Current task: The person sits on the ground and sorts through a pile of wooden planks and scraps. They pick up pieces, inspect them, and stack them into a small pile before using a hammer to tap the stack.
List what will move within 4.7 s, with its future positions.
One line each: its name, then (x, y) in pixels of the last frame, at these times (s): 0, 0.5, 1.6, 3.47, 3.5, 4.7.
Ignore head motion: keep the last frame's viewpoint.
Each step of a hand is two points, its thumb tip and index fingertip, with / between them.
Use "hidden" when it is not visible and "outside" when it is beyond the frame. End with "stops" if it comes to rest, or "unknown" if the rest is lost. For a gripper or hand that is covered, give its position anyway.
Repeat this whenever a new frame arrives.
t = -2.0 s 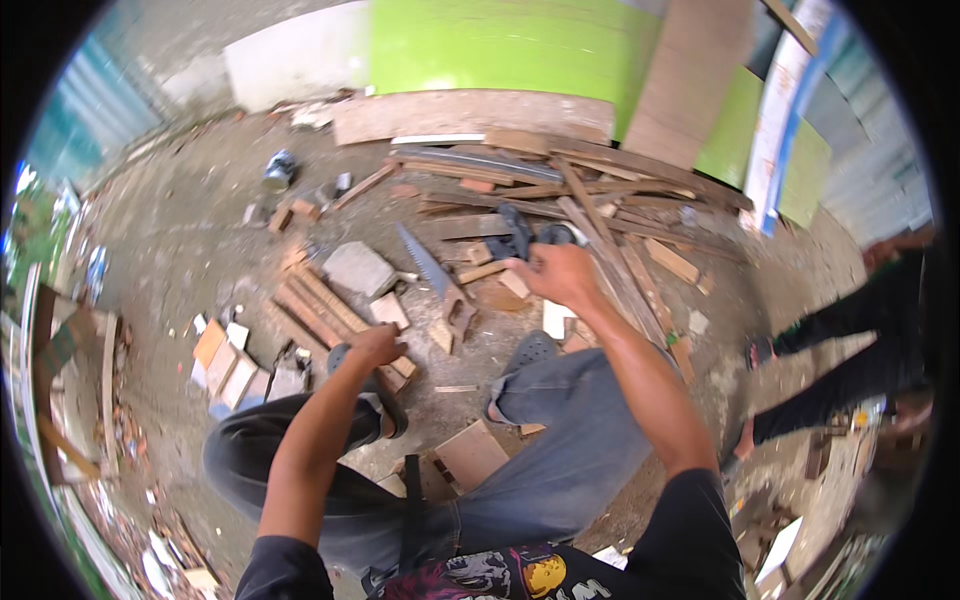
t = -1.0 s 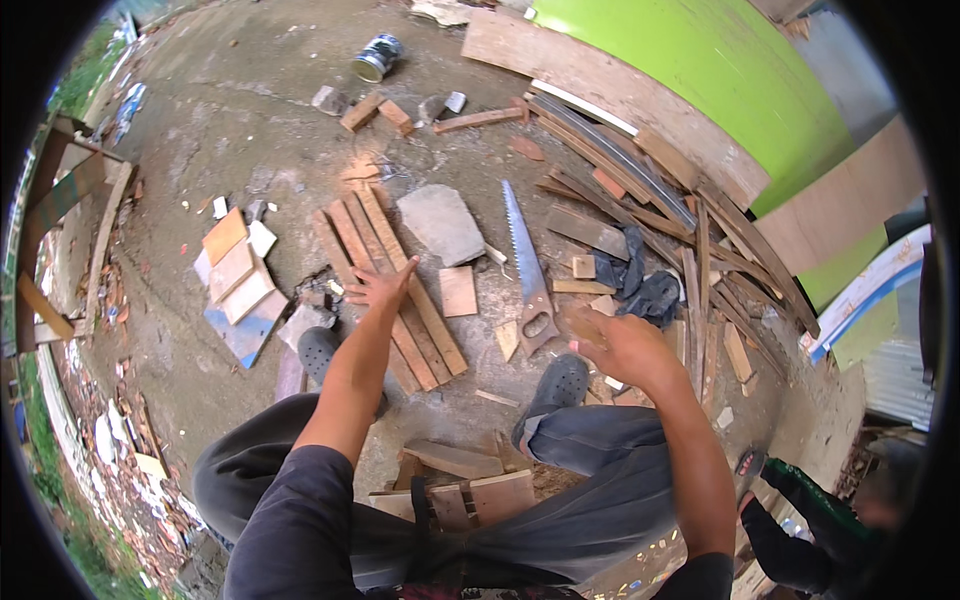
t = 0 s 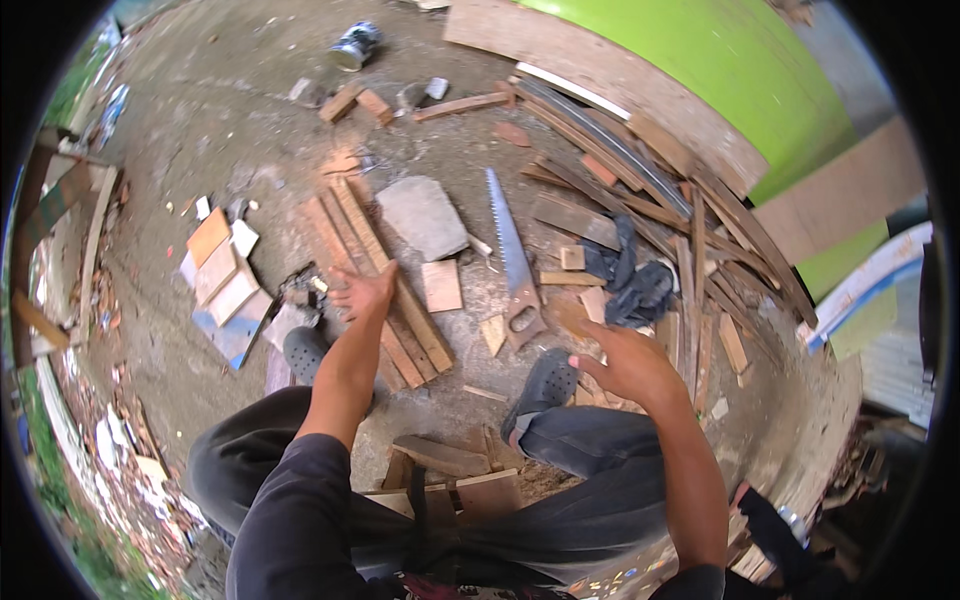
bundle of four short wooden battens: (375, 280) (375, 280) (378, 279) (317, 252) (315, 270) (358, 386)
left hand: (394, 265)/(329, 271) (401, 262)/(336, 269) (394, 261)/(329, 265) (239, 292)/(295, 248) (229, 298)/(298, 247) (340, 383)/(294, 284)
right hand: (576, 363)/(584, 323) (561, 361)/(572, 319) (552, 361)/(561, 316) (381, 326)/(405, 243) (381, 330)/(407, 243) (351, 391)/(354, 247)

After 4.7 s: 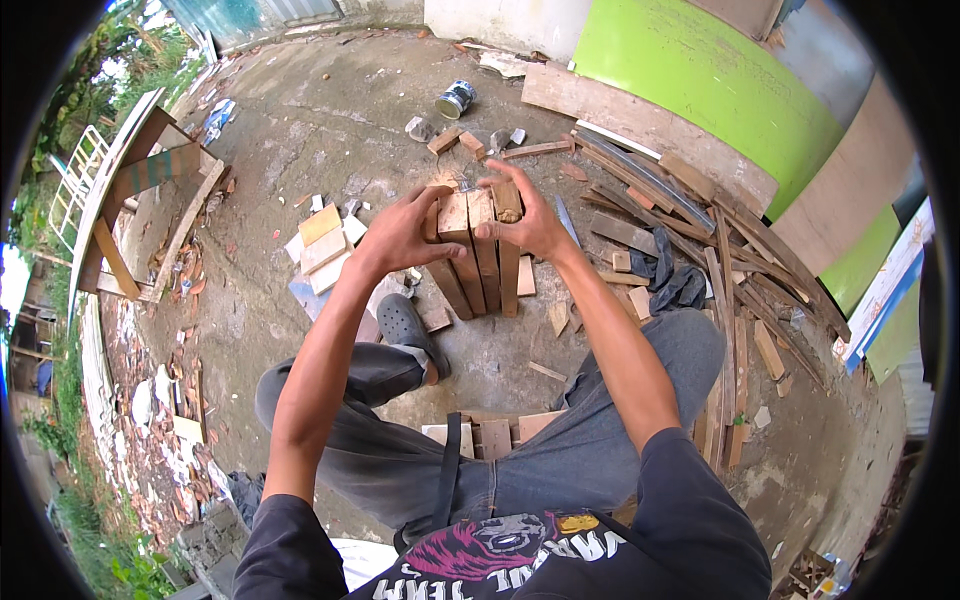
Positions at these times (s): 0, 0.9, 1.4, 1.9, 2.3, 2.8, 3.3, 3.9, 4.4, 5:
bundle of four short wooden battens: (477, 244) (452, 270) (443, 286) (449, 285) (447, 285) (449, 278) (451, 272) (459, 271) (452, 275) (399, 279)
left hand: (460, 255)/(445, 189) (472, 268)/(441, 219) (465, 283)/(443, 224) (462, 280)/(445, 221) (460, 281)/(443, 220) (456, 270)/(437, 221) (461, 261)/(438, 208) (453, 261)/(434, 211) (462, 265)/(437, 209) (403, 251)/(383, 203)
right hand: (476, 236)/(490, 167) (467, 271)/(465, 210) (464, 283)/(454, 218) (461, 285)/(455, 216) (455, 283)/(467, 225) (452, 278)/(462, 217) (449, 268)/(459, 206) (447, 267)/(457, 206) (466, 267)/(465, 207) (766, 136)/(738, 116)

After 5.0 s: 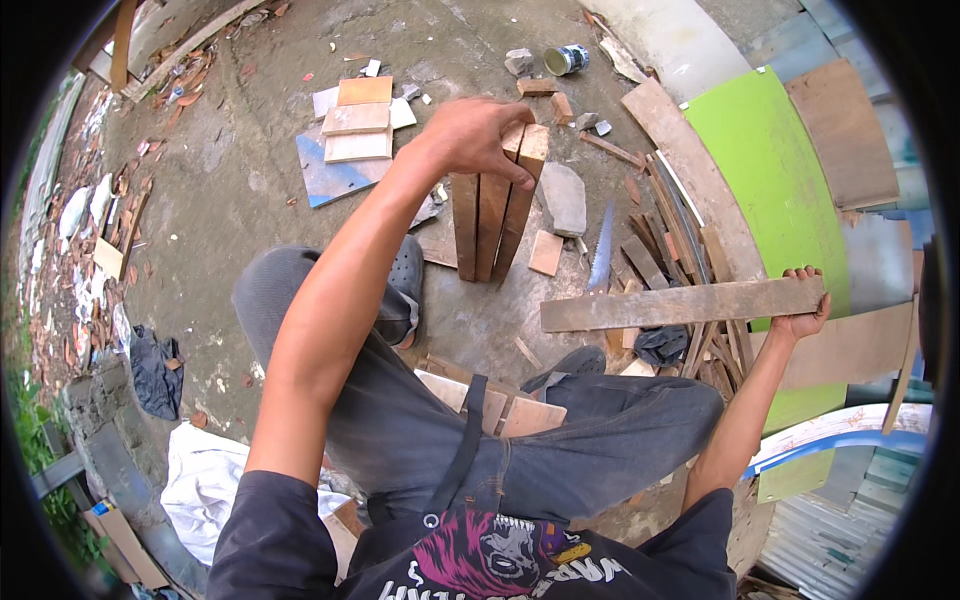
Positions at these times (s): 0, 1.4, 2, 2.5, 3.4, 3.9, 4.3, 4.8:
bundle of four short wooden battens: (495, 206) (571, 243) (571, 236) (563, 229) (561, 248) (577, 248) stops
left hand: (525, 182)/(524, 118) (585, 243)/(581, 187) (571, 237)/(581, 176) (515, 104)/(549, 109) (548, 273)/(531, 187) (565, 277)/(541, 183) (563, 263)/(544, 182) (584, 252)/(583, 190)
right hand: (827, 298)/(819, 270) (607, 212)/(630, 195) (572, 240)/(606, 194) (571, 246)/(602, 197) (585, 284)/(598, 227) (600, 285)/(616, 229) (591, 274)/(603, 221) (584, 279)/(606, 220)

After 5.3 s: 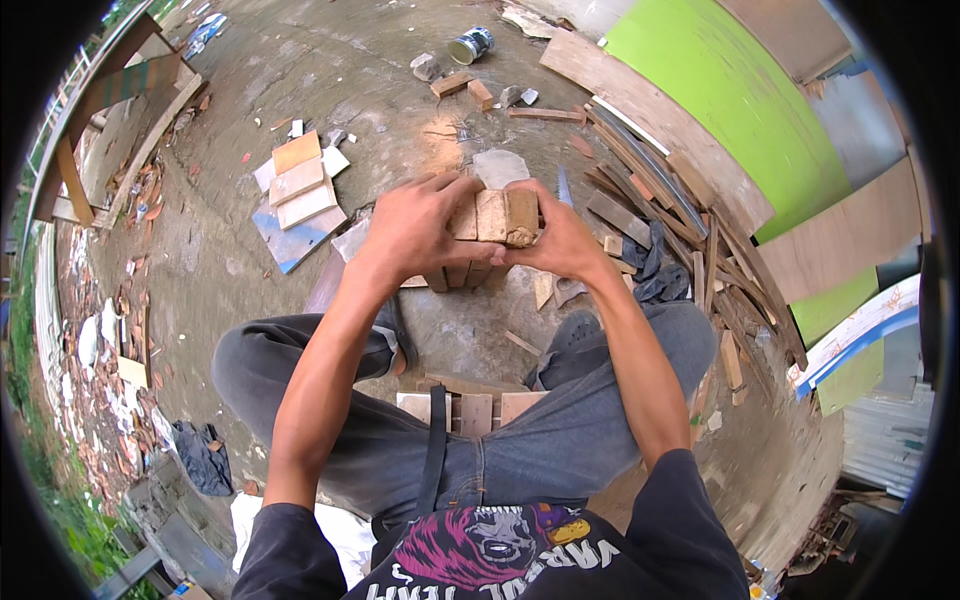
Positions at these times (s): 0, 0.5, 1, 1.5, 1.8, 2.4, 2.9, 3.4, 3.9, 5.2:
bundle of four short wooden battens: (478, 234) (512, 236) (515, 238) (503, 238) (495, 230) (473, 214) (444, 219) (437, 212) (437, 154) (462, 242)
left hand: (496, 257)/(476, 186) (490, 255)/(478, 184) (501, 256)/(481, 185) (498, 251)/(476, 185) (431, 166)/(442, 128) (452, 238)/(413, 217) (484, 278)/(373, 221) (369, 216)/(393, 199) (408, 151)/(413, 156) (449, 267)/(417, 260)
right hand: (493, 262)/(505, 197) (496, 262)/(504, 193) (497, 261)/(509, 191) (497, 263)/(507, 193) (495, 248)/(515, 174) (478, 256)/(498, 196) (446, 273)/(474, 219) (462, 290)/(461, 198) (471, 188)/(459, 178) (491, 281)/(516, 265)

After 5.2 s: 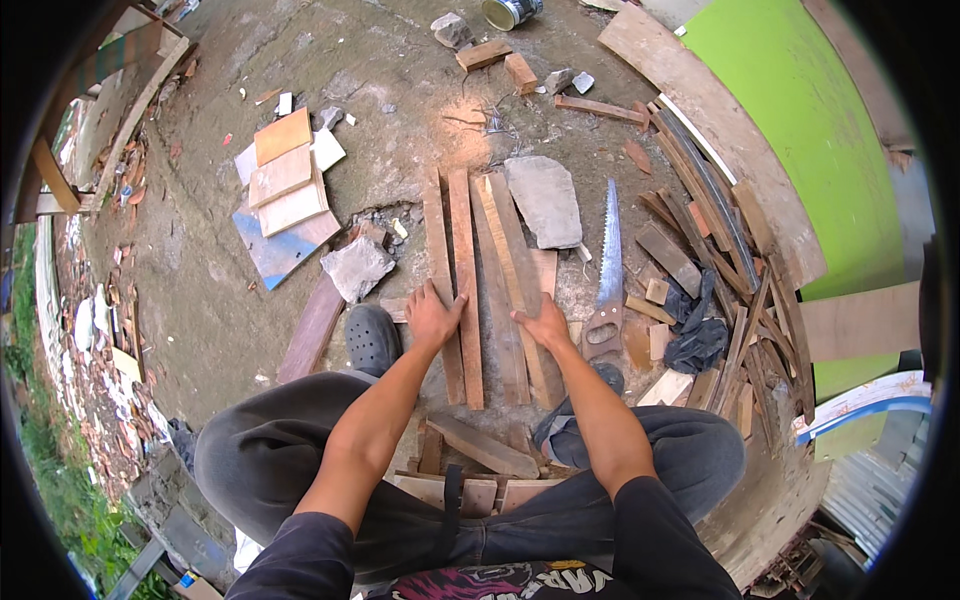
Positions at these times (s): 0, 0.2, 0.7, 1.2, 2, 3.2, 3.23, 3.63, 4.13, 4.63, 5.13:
bundle of four short wooden battens: (483, 285) (476, 285) (472, 285) (476, 281) (502, 294) stops
pair of long weathered wooden strips: (738, 348) (738, 348) (738, 348) (738, 348) (738, 348) (738, 348) (738, 348) (738, 348) (738, 348) (726, 375) (740, 371)
left hand: (464, 298)/(426, 281) (465, 295)/(426, 278) (459, 298)/(425, 283) (461, 295)/(425, 279) (514, 295)/(484, 252) (603, 346)/(592, 321) (601, 350)/(589, 324) (591, 376)/(580, 352) (596, 352)/(604, 304) (616, 338)/(596, 286) (611, 338)/(595, 290)
right hand: (512, 317)/(543, 294) (499, 317)/(522, 297) (497, 314)/(517, 292) (508, 308)/(528, 287) (660, 323)/(655, 317) (663, 416)/(658, 426) (660, 419)/(657, 427) (641, 461)/(651, 447) (673, 410)/(686, 405) (701, 377)/(727, 380) (716, 384)/(734, 377)

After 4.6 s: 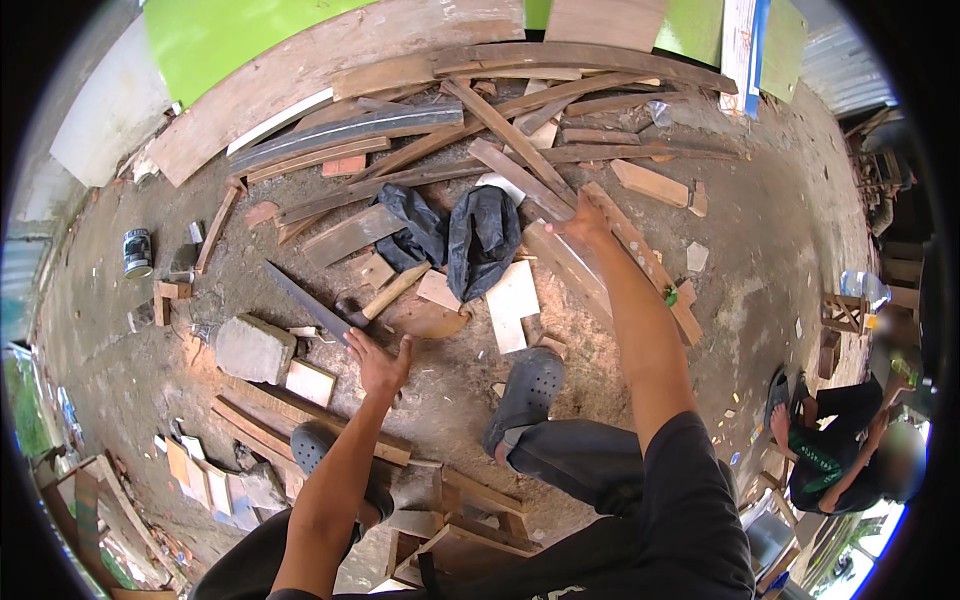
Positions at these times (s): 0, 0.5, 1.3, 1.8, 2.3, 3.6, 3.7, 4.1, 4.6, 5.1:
pair of long weathered wooden strips: (555, 204) (540, 196) (224, 491) (270, 510) (231, 509) (226, 523) (209, 541) (198, 558) (223, 561) (237, 540)
left hand: (409, 340)/(350, 331) (387, 362)/(340, 347) (113, 486)/(134, 417) (124, 463)/(150, 456) (137, 488)/(140, 442) (157, 542)/(159, 515) (157, 568)/(158, 547) (153, 586)/(162, 580) (193, 582)/(189, 546) (212, 560)/(209, 515)
right hand: (547, 231)/(582, 189) (551, 229)/(565, 192) (305, 539)/(272, 457) (322, 534)/(326, 479) (290, 542)/(263, 486) (280, 561)/(295, 476) (263, 564)/(278, 476) (262, 549)/(213, 472) (285, 549)/(266, 501) (320, 537)/(303, 487)

